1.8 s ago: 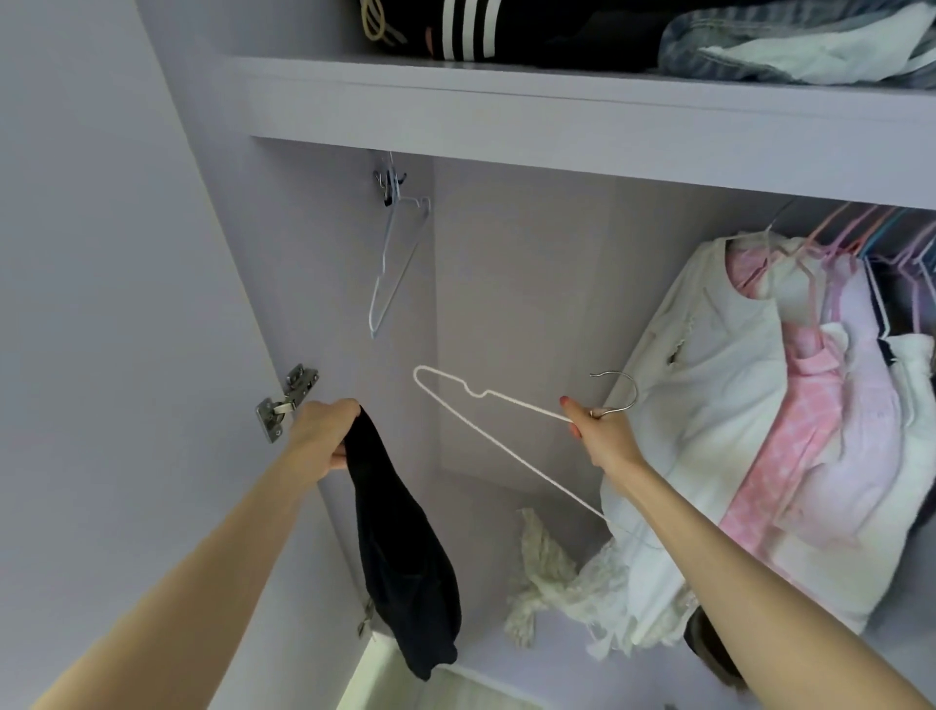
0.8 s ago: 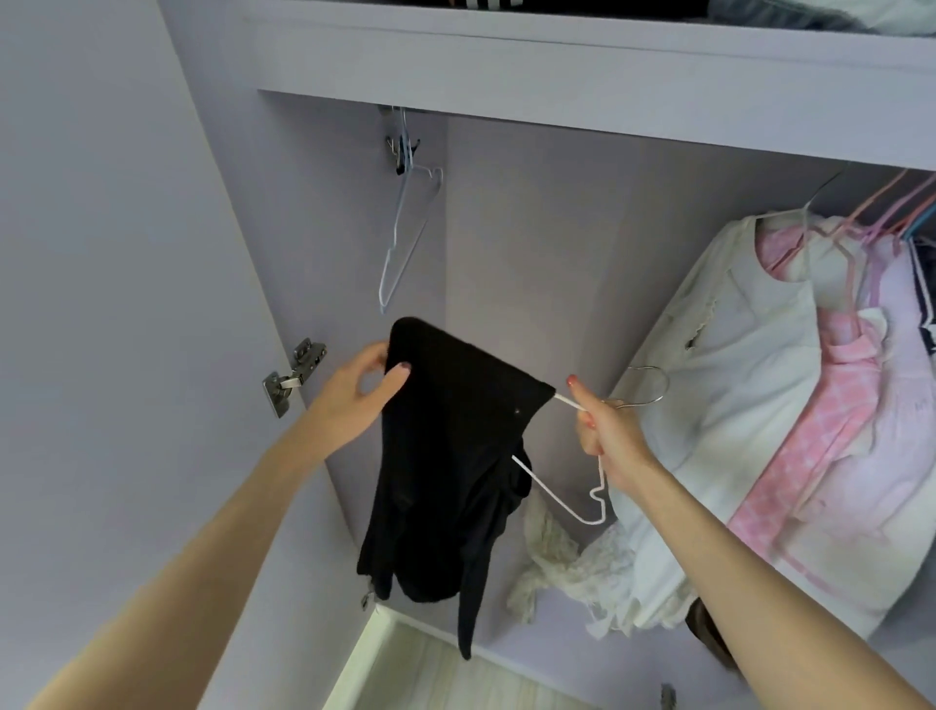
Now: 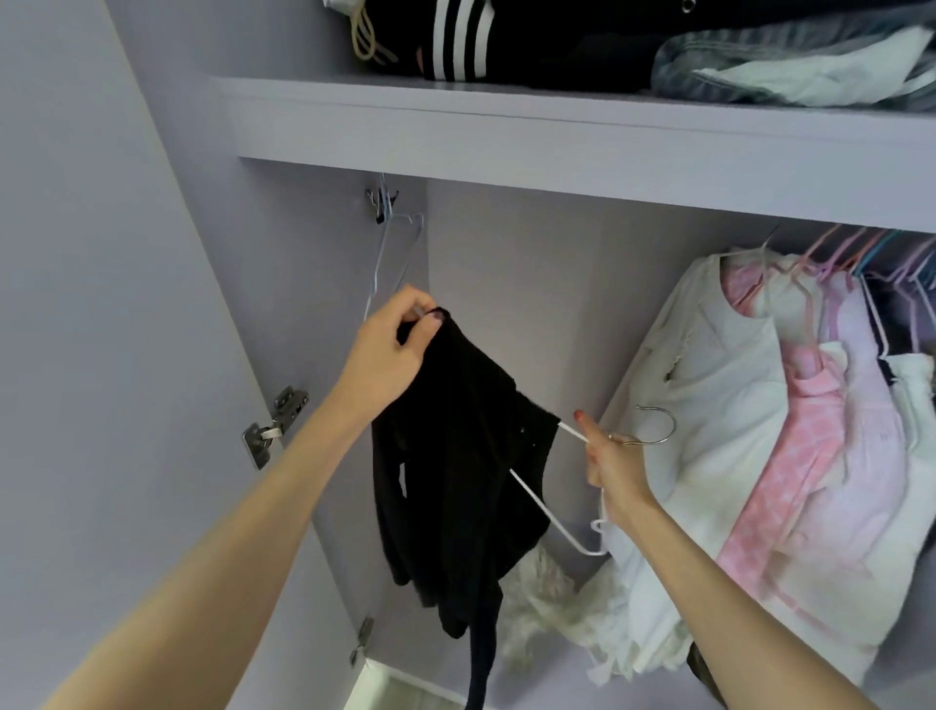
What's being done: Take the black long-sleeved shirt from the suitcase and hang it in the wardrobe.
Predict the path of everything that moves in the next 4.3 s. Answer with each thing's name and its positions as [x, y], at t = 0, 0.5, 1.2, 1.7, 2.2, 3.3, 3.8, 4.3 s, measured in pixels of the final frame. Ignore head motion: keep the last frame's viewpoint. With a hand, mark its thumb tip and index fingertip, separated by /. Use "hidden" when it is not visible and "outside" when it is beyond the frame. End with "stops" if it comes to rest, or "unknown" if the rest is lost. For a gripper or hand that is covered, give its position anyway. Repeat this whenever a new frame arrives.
black long-sleeved shirt: [456, 476] [436, 501] [404, 489] [418, 505] [472, 503] [496, 511] [500, 526] [601, 546]
white hanger with metal hook: [570, 442] [524, 408] [478, 322] [442, 352] [500, 366] [540, 334] [505, 360] [625, 348]
left hand: [435, 313]/[440, 319] [479, 384]/[472, 372] [397, 318]/[407, 324] [363, 355]/[375, 350] [424, 363]/[437, 363] [364, 385]/[360, 379] [405, 387]/[409, 391] [450, 358]/[469, 327]
right hand: [577, 415]/[612, 453] [532, 353]/[534, 406] [467, 478]/[466, 449] [588, 449]/[583, 449] [551, 399]/[550, 392] [626, 360]/[646, 391] [633, 412]/[627, 401] [708, 416]/[722, 441]

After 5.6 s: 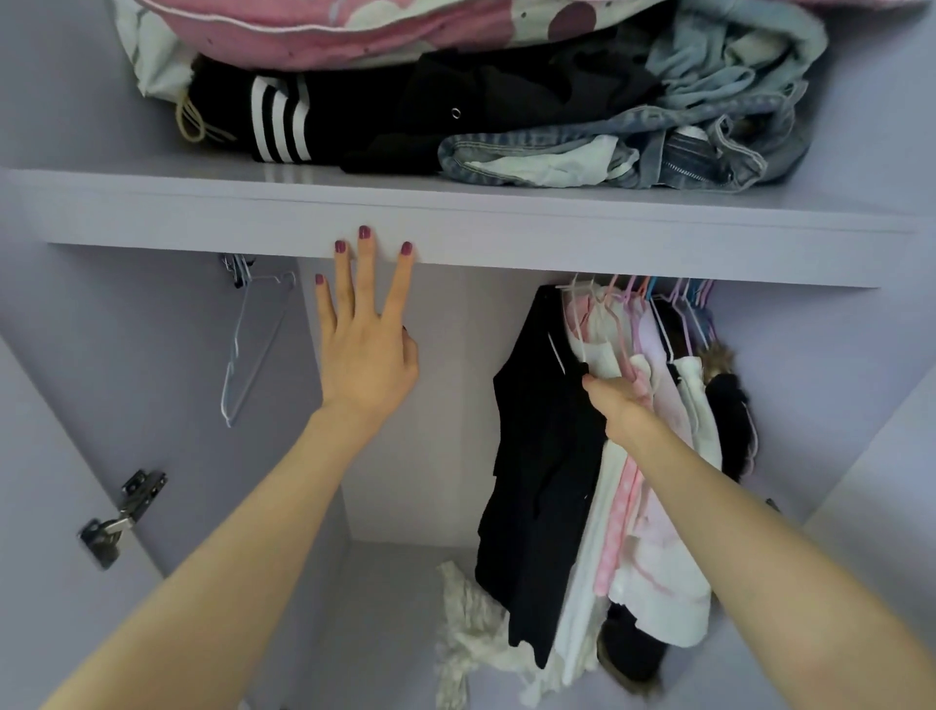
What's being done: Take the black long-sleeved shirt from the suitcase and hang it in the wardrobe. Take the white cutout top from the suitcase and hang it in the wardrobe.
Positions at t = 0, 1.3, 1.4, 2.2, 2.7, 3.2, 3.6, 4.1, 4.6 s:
black long-sleeved shirt: [541, 468] [545, 495] stops
left hand: [391, 331]/[401, 243] outside outside outside outside outside outside unknown
right hand: [584, 377]/[588, 388] outside outside outside outside outside outside unknown

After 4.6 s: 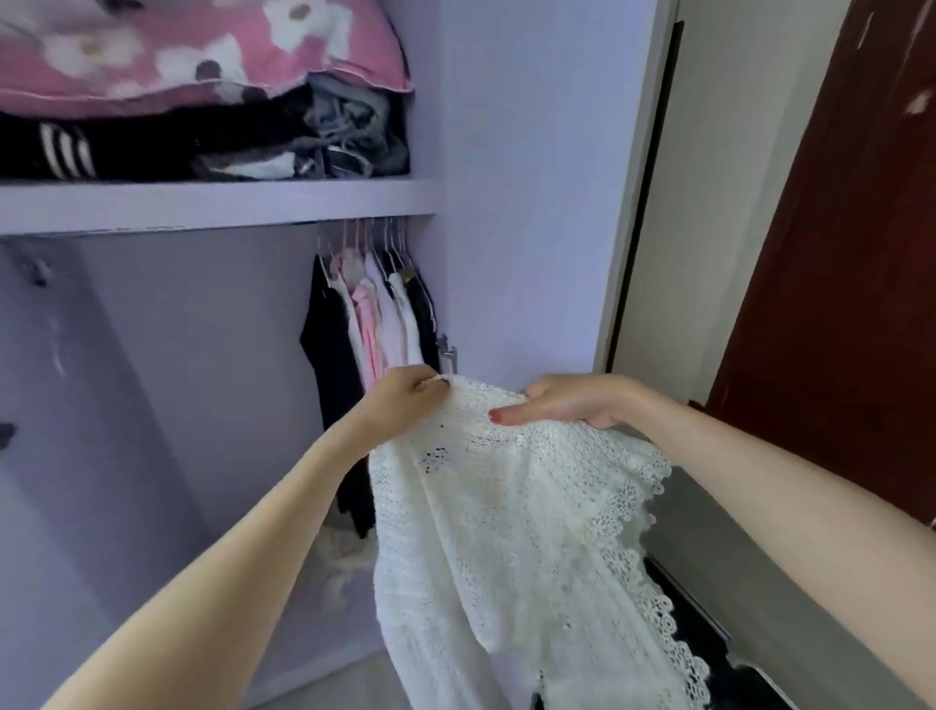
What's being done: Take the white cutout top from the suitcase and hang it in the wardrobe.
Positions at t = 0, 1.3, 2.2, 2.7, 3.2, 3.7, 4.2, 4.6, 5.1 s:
white cutout knit top: [519, 542] [216, 362] [160, 369] [156, 366] [178, 400] [139, 397] [114, 401] [161, 434] [184, 415]
left hand: [442, 382]/[427, 400] [128, 284]/[151, 275] [170, 316]/[169, 318] [94, 293]/[87, 300] [148, 344]/[142, 355] [94, 306]/[110, 305] [66, 275]/[91, 278] [42, 333]/[39, 346] [39, 372]/[5, 357]
right hand: [490, 414]/[514, 406] [177, 267]/[191, 279] [164, 259]/[151, 260] [174, 331]/[176, 350] [150, 300]/[161, 327] [176, 323]/[196, 342] [145, 410]/[157, 408] [235, 397]/[248, 393] [263, 351]/[276, 330]

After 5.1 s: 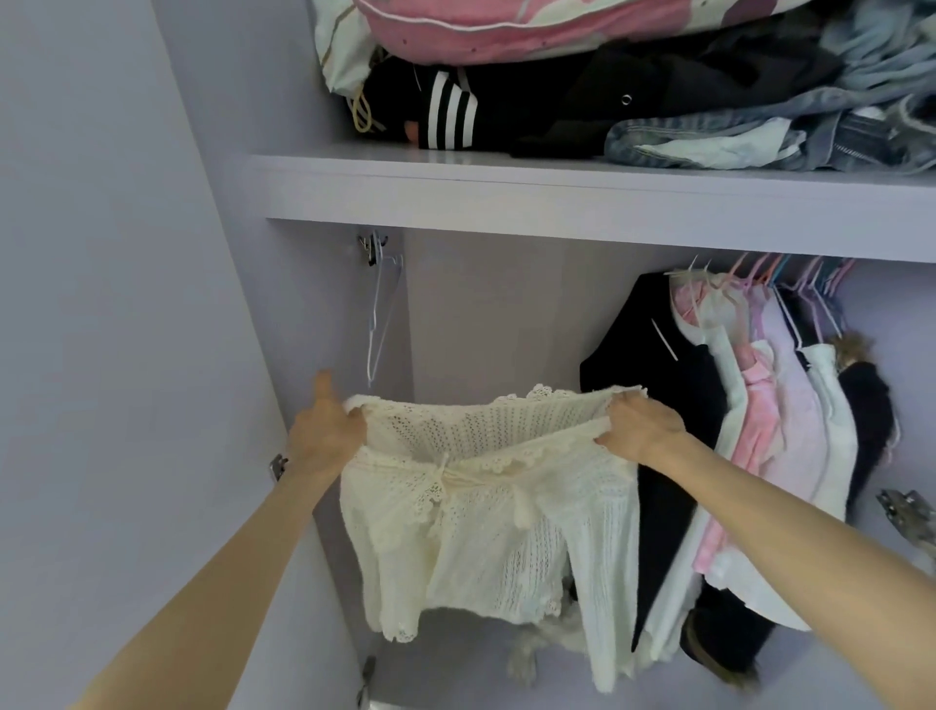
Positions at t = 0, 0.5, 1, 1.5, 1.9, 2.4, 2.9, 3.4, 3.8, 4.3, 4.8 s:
white cutout knit top: [490, 512] [463, 497] [453, 524] [444, 509] [367, 529] [325, 488] [351, 452] [333, 455] [337, 457] [348, 464] [384, 520]
all-white wire hanger: [380, 307] [380, 307] [380, 307] [380, 307] [380, 307] [380, 307] [369, 279] [374, 286] [391, 298] [440, 316] [508, 400]
left hand: [359, 402]/[335, 370] [366, 426]/[373, 425] [339, 397]/[346, 413] [312, 398]/[304, 423] [306, 385]/[305, 398] [300, 337]/[320, 334] [308, 327]/[328, 322] [303, 333]/[324, 328] [307, 330]/[327, 326] [323, 337]/[323, 339] [372, 398]/[376, 395]
right hand: [596, 429]/[615, 397] [602, 353]/[587, 371] [574, 396]/[593, 384] [548, 395]/[561, 396] [466, 399]/[455, 398] [369, 328]/[382, 332] [343, 305]/[352, 318] [344, 312]/[353, 322] [380, 292]/[370, 293] [437, 303]/[427, 296] [541, 354]/[517, 379]

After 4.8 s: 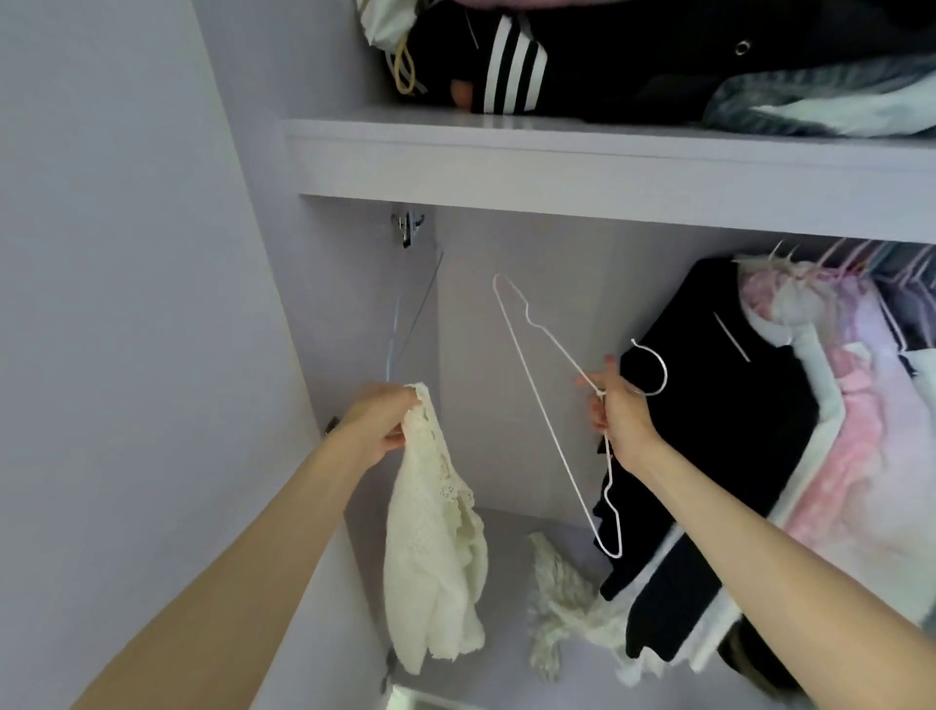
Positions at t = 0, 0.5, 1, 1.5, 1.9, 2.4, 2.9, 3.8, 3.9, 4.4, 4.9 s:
white cutout knit top: [431, 542] [516, 594] [547, 589] [533, 583] [472, 627] [524, 560] [573, 546] [524, 523] [508, 514] [473, 459] [492, 527]
all-white wire hanger: [570, 410] [567, 470] [591, 445] [616, 498] [668, 539] [623, 530] [647, 499] [575, 431] [558, 413] [534, 327] [514, 386]
left hand: [417, 403]/[421, 400] [512, 435]/[521, 429] [460, 496]/[474, 485] [483, 487]/[470, 490] [459, 488]/[467, 490] [544, 462]/[539, 479] [588, 459]/[588, 424] [545, 390]/[534, 404] [526, 371]/[513, 384] [498, 298]/[503, 317] [472, 347]/[468, 361]
right hand: [604, 356]/[575, 383] [521, 487]/[540, 470] [587, 439]/[579, 434] [608, 448]/[609, 483] [652, 488]/[653, 525] [592, 477]/[607, 524] [647, 462]/[665, 460] [627, 443]/[616, 432] [625, 438]/[638, 414] [520, 483]/[537, 452] [664, 437]/[654, 438]

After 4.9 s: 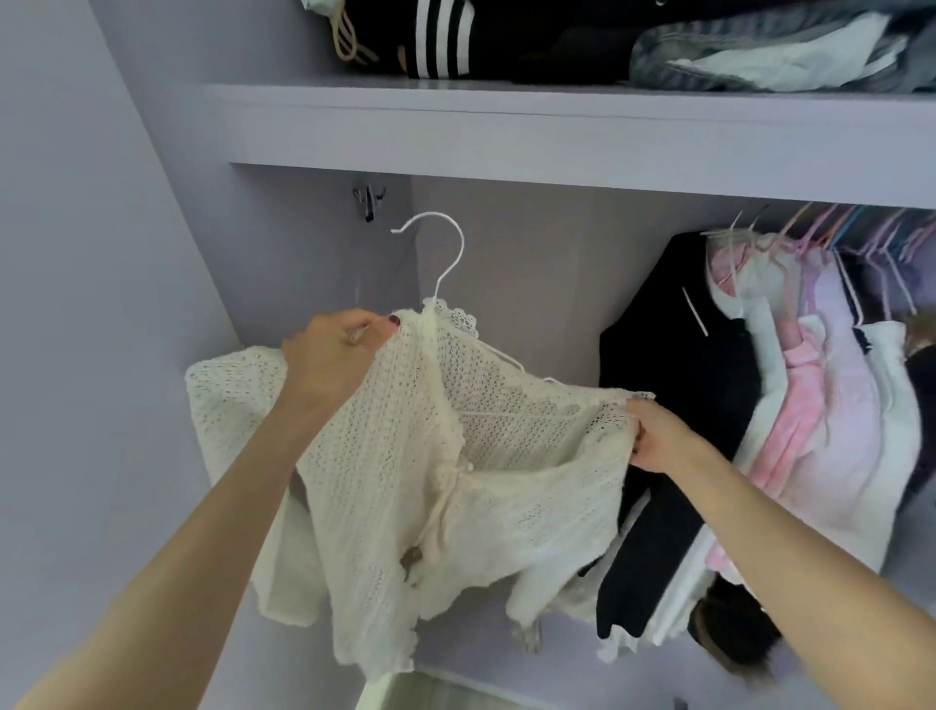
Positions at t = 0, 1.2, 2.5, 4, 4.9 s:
white cutout knit top: [424, 490] [478, 476] [494, 479] [475, 478] [599, 486]
all-white wire hanger: [439, 351] [499, 370] [508, 361] [446, 337] [621, 333]
left hand: [394, 312]/[395, 327] [455, 337]/[459, 346] [435, 360]/[426, 362] [370, 341]/[369, 345] [457, 300]/[487, 263]
right hand: [610, 408]/[604, 410] [589, 347]/[603, 382] [575, 346]/[601, 369] [632, 378]/[644, 372] [711, 399]/[740, 410]

